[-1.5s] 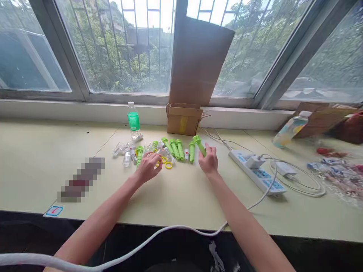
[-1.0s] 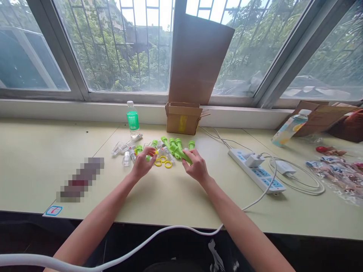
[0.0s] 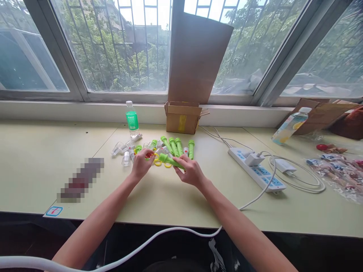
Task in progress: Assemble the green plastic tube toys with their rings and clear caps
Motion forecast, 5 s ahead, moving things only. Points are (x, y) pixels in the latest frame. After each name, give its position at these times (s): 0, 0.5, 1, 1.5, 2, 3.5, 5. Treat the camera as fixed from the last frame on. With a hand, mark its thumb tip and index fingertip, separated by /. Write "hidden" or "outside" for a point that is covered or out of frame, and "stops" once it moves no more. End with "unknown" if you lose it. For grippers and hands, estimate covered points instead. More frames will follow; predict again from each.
green ribbed plastic tube: (172, 162) (170, 164) (169, 164) (171, 161) (171, 161) (179, 156) (179, 158)
yellow plastic ring: (154, 156) (155, 158) (155, 157) (158, 156) (159, 156) (169, 149) (168, 152)
left hand: (155, 156)/(154, 155) (156, 157)/(155, 158) (156, 158)/(154, 159) (160, 157)/(160, 155) (160, 157)/(161, 154) (172, 154)/(168, 150) (170, 157)/(167, 155)
right hand: (176, 168)/(173, 159) (175, 169)/(171, 161) (175, 170)/(170, 162) (177, 167)/(172, 160) (177, 166)/(172, 159) (185, 160)/(179, 152) (182, 162)/(178, 155)

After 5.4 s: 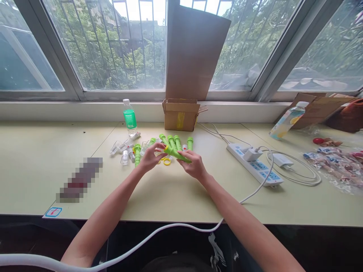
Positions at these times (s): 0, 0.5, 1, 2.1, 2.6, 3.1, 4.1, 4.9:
right hand: (179, 160)/(177, 152) (179, 160)/(177, 153) (177, 161)/(176, 153) (178, 160)/(177, 155) (178, 159)/(177, 155) (179, 158)/(177, 156) stops

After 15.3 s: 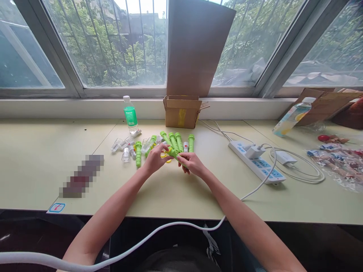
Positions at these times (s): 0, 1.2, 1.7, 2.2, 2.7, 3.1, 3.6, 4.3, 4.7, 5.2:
right hand: (178, 158)/(180, 165) (177, 157)/(179, 162) (176, 161)/(178, 159) (177, 158)/(178, 164) (177, 159)/(177, 158) stops

